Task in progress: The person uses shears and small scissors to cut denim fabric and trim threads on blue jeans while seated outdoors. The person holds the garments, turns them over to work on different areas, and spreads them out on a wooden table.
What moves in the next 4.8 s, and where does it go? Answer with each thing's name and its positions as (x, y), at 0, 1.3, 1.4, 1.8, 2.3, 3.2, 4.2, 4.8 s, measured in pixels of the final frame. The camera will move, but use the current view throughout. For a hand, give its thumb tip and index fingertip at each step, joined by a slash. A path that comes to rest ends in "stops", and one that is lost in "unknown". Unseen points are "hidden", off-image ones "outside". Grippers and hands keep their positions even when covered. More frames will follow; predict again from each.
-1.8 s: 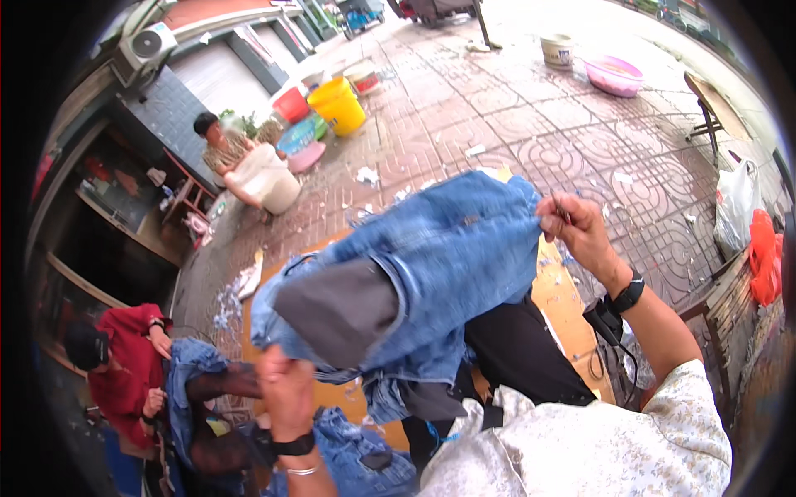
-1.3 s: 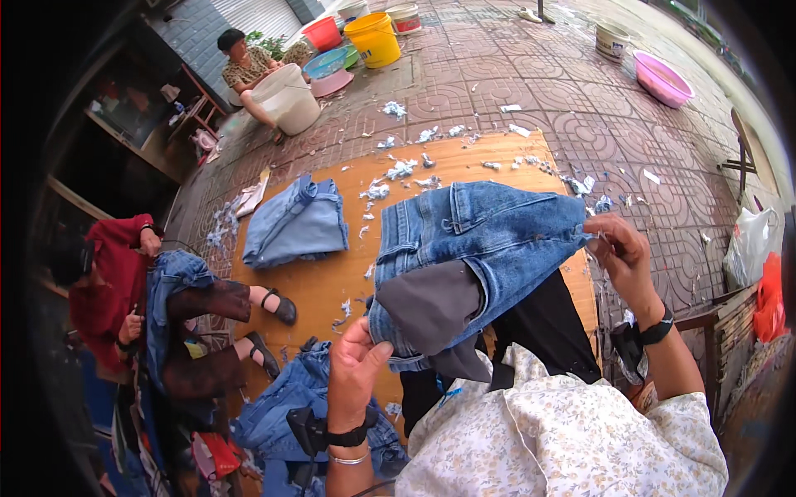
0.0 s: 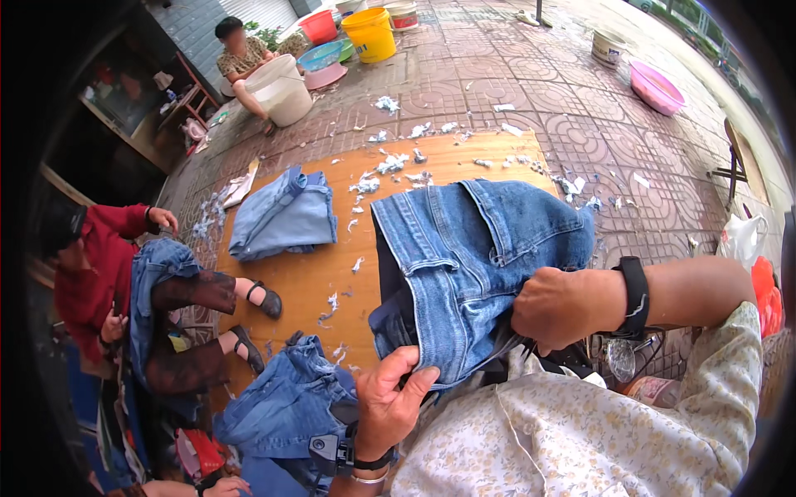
small red-handled thread snips: hidden (478, 310) (486, 303) (531, 264) (491, 297) (480, 296) (477, 283) (533, 324)
left hand: (435, 369)/(431, 361) (454, 322)/(446, 293) (456, 320)/(446, 285) (453, 325)/(441, 278) (441, 325)/(415, 291) (441, 295)/(437, 299) (404, 297)/(399, 306) (461, 384)/(438, 372)
right hand: (542, 349)/(541, 326) (479, 302)/(471, 293) (474, 298)/(477, 290) (506, 296)/(510, 264) (476, 305)/(481, 293) (497, 308)/(493, 286) (495, 289)/(489, 278) (519, 333)/(519, 315)

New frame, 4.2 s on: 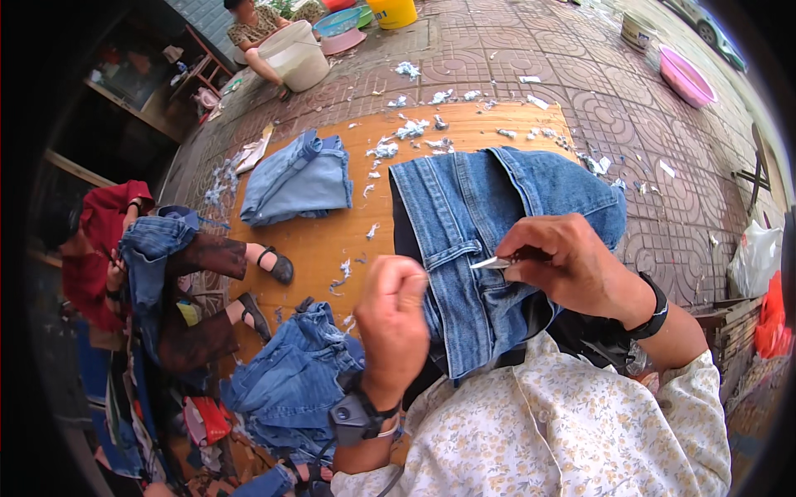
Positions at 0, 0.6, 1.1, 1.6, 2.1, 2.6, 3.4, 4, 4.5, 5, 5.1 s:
small red-handled thread snips: (500, 262) (557, 313) (524, 345) (612, 288) (504, 351) (542, 308) (515, 335) (558, 343) (601, 288) (610, 283) (610, 283)
left hand: (420, 273)/(413, 283) (475, 370)/(451, 355) (474, 347)/(461, 335) (467, 351)/(450, 336) (474, 349)/(459, 336) (510, 344)/(510, 317) (489, 326)/(483, 328) (323, 282)/(322, 288) outside/(601, 479) (555, 245)/(569, 218) (553, 240)/(559, 223)
right hand: (518, 271)/(514, 258) (541, 321)/(543, 302) (520, 355)/(509, 341) (590, 301)/(599, 304) (513, 351)/(509, 336) (517, 329)/(521, 330) (526, 346)/(527, 329) (567, 357)/(565, 338) (595, 304)/(600, 287) (599, 295)/(603, 280) (599, 294)/(603, 280)

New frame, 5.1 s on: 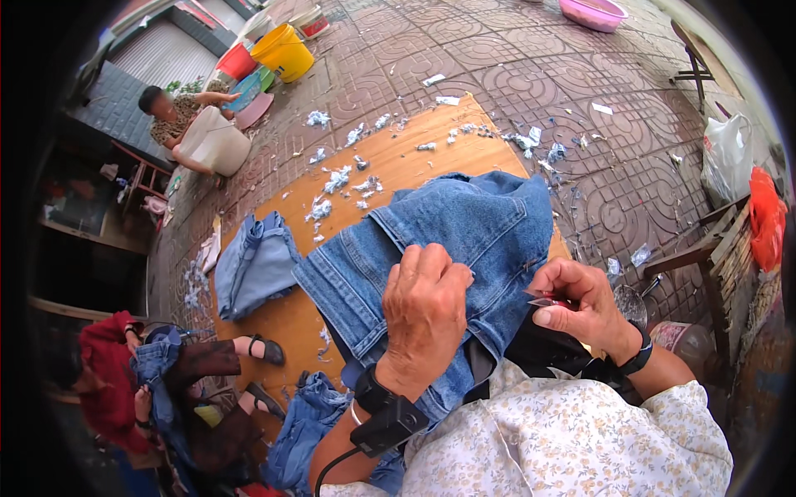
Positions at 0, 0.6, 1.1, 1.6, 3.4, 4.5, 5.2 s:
blue denim jeans: (423, 276) (430, 282) (425, 290) (440, 281) (433, 270) stops
small red-handled thread snips: (547, 299) (532, 290) (451, 286) (579, 237) (535, 272) (530, 264) (524, 261)
left hand: (466, 279)/(464, 262) (429, 298)/(422, 282) (441, 312)/(435, 317) (291, 310)/(299, 312) (493, 264)/(499, 272) stops
right hand: (534, 319)/(539, 298) (520, 314)/(527, 286) (473, 283)/(407, 269) (558, 247)/(558, 240) (539, 285)/(540, 252) (532, 278)/(527, 255) (528, 272)/(527, 249)

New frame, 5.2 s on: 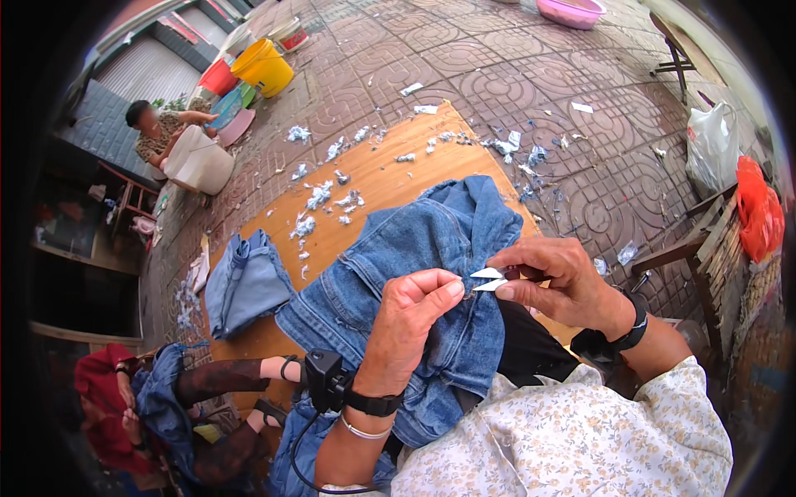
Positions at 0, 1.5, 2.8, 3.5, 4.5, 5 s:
small red-handled thread snips: (498, 278) (510, 288) (496, 278) (498, 277) (513, 251) (516, 283)
left hand: (460, 284)/(469, 290) (461, 282)/(467, 288) (475, 287)/(473, 276) (480, 288)/(478, 278) (488, 292)/(497, 279) (477, 282)/(472, 284)
right hand: (502, 289)/(500, 266) (491, 317)/(487, 261) (508, 293)/(508, 268) (515, 290)/(513, 269) (528, 255)/(515, 245) (526, 298)/(526, 276)

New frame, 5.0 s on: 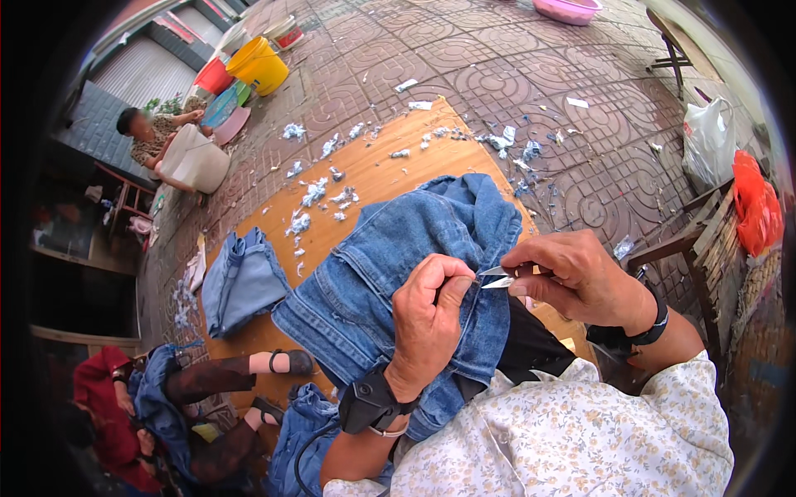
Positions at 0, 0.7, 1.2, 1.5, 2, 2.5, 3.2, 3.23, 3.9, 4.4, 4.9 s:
blue denim jeans: (404, 294) (402, 297) (407, 286) (407, 286) (407, 286) (405, 299) (396, 323) (399, 322) (407, 313) (403, 302) (250, 292)
small red-handled thread snips: (507, 276) (495, 275) (559, 234) (506, 353) (557, 236) (526, 216) (474, 269) (445, 293) (608, 131) (484, 175) (514, 94)
left hand: (469, 276)/(464, 277) (472, 274)/(465, 277) (431, 282)/(446, 302) (250, 343)/(263, 357) (296, 378)/(301, 385) (319, 330)/(323, 329) (330, 346)/(328, 320) (334, 347)/(332, 320) (315, 344)/(316, 335) (280, 313)/(285, 293) (128, 440)/(106, 392)
right hand: (518, 291)/(518, 269) (509, 285)/(516, 271) (532, 247)/(536, 235) (506, 340)/(491, 302) (534, 248)/(532, 220) (517, 230)/(509, 212) (439, 295)/(421, 259) (419, 323)/(398, 286) (584, 140)/(581, 148) (480, 197)/(459, 174) (474, 119)/(473, 105)

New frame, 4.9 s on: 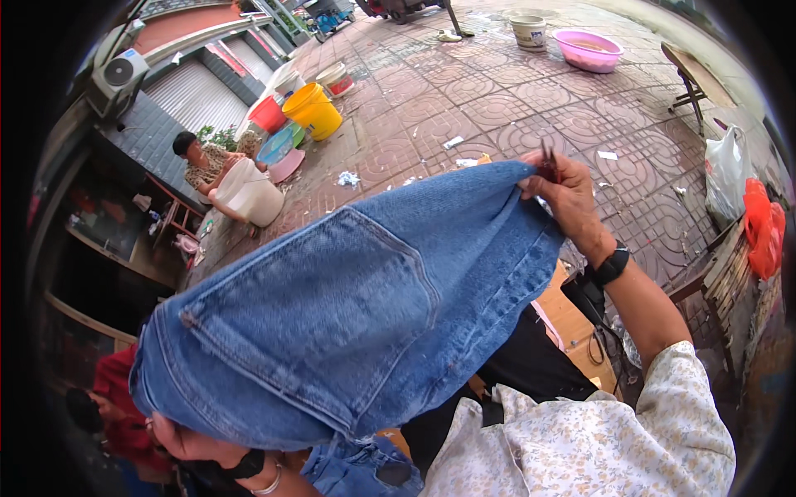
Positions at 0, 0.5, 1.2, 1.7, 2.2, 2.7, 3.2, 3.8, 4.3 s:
blue denim jeans: (348, 304) (441, 345) (441, 348) (409, 358) (413, 355) (413, 357) (423, 355) (411, 362) (409, 365)
small red-handled thread snips: (549, 163) (562, 239) (553, 213) (416, 343) (396, 355) (399, 339) (453, 293) (374, 364) (362, 329)
left hand: (180, 415)/(168, 370) (387, 411)/(384, 398) (400, 422)/(400, 418) (385, 375)/(377, 367) (379, 369)/(376, 366) (335, 379)/(333, 378) (359, 418)/(355, 405) (358, 400)/(345, 381) (362, 389)/(338, 378)
right hand: (518, 185)/(517, 173) (557, 252)/(555, 249) (548, 218)/(544, 212) (421, 353)/(416, 336) (413, 360)/(401, 347) (412, 343)/(410, 333) (447, 313)/(442, 292) (380, 377)/(371, 369) (356, 351)/(368, 355)

